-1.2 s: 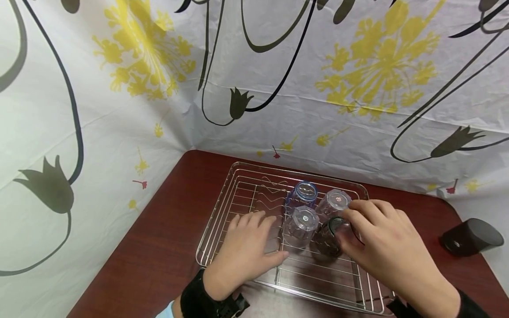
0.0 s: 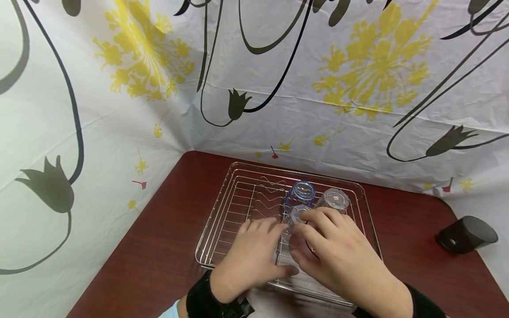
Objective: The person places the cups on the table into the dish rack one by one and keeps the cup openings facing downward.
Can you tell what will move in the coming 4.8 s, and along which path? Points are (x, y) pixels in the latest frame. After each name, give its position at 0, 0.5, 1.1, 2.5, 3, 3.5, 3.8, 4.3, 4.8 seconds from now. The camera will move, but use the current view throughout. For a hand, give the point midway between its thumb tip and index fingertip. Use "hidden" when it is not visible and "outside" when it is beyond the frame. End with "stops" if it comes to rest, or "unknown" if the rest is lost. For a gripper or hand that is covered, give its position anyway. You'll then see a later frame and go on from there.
pink translucent cup: (302, 247) (294, 245) (297, 239) (292, 233) (287, 231) (264, 201) (255, 184) (246, 172) (246, 172)
left hand: (296, 248) (298, 248) (293, 244) (304, 236) (303, 233) (278, 199) (265, 182) (254, 170) (254, 172)
right hand: (300, 241) (291, 245) (298, 247) (301, 240) (302, 239) (312, 235) (315, 242) (318, 246) (321, 249)

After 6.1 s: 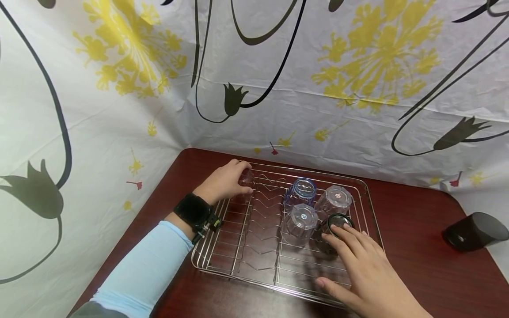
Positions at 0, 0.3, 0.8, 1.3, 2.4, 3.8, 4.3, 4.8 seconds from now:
left hand: (254, 179) (255, 179) (249, 166) (257, 197) (279, 229) (278, 238) (277, 239) (277, 244)
right hand: (322, 259) (323, 259) (325, 254) (325, 249) (344, 244) (388, 222) (404, 220) (430, 216)

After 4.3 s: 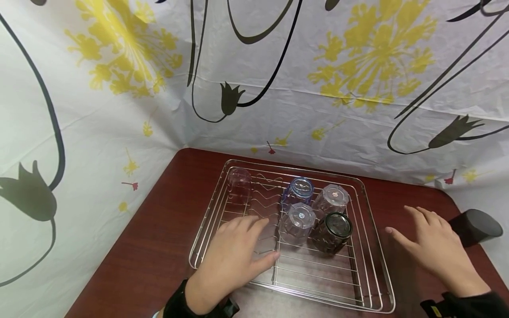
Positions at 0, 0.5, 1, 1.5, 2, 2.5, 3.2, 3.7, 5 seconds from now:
dark smoky rounded cup: (475, 228) (475, 228) (475, 228) (475, 228) (461, 225) (458, 225) (456, 226) (454, 224) (450, 214)
left hand: (276, 239) (275, 243) (274, 244) (272, 245) (272, 246) (271, 247) (270, 248) (270, 247) (272, 245)
right hand: (401, 217) (426, 213) (445, 211) (463, 208) (470, 206) (471, 204) (468, 209) (472, 207) (457, 196)

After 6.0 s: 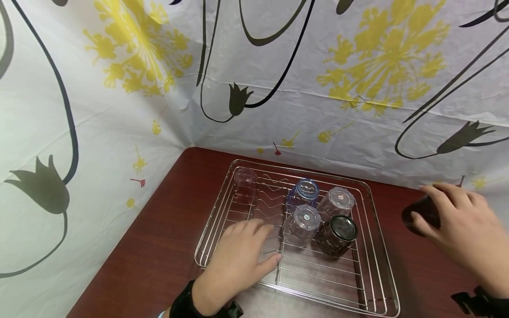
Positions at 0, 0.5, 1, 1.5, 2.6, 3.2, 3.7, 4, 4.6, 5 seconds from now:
dark smoky rounded cup: (423, 215) (397, 216) (368, 220) (349, 224) (317, 236) (305, 242) (295, 248) (291, 252) stops
left hand: (279, 243) (281, 243) (281, 242) (281, 242) (285, 245) (285, 247) (285, 252) (288, 258) (291, 257) (290, 253)
right hand: (423, 199) (398, 203) (366, 207) (345, 211) (311, 228) (298, 236) (287, 243) stops

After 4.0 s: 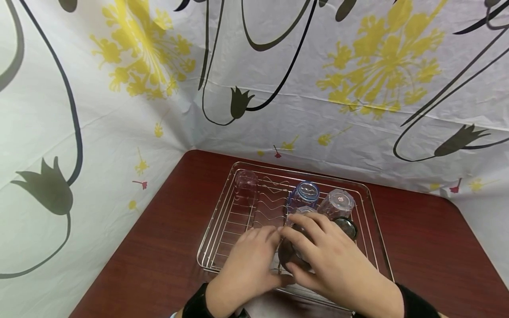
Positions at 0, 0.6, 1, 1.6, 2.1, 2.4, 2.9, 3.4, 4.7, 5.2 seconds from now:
dark smoky rounded cup: (293, 251) (293, 252) (293, 249) (293, 250) (293, 247) (293, 246) (291, 242) (288, 240) (278, 237) (259, 225)
left hand: (290, 258) (292, 258) (292, 253) (289, 254) (285, 252) (284, 250) (286, 242) (291, 241) (292, 238) (272, 222)
right hand: (285, 247) (287, 248) (289, 246) (295, 249) (298, 249) (300, 248) (301, 246) (299, 242) (300, 239) (318, 229)

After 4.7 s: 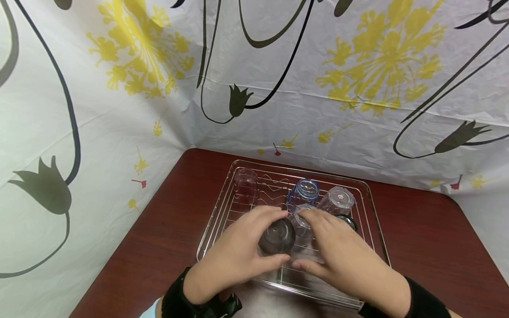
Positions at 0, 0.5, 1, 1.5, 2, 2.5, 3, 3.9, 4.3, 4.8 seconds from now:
dark smoky rounded cup: (277, 236) (258, 224) (246, 207) (241, 198) (240, 199) (242, 204) (243, 206) stops
left hand: (291, 236) (271, 221) (257, 204) (251, 196) (249, 198) (252, 201) (253, 203) stops
right hand: (299, 238) (317, 228) (321, 232) (325, 235) (332, 231) (334, 231) (333, 233) (332, 238) stops

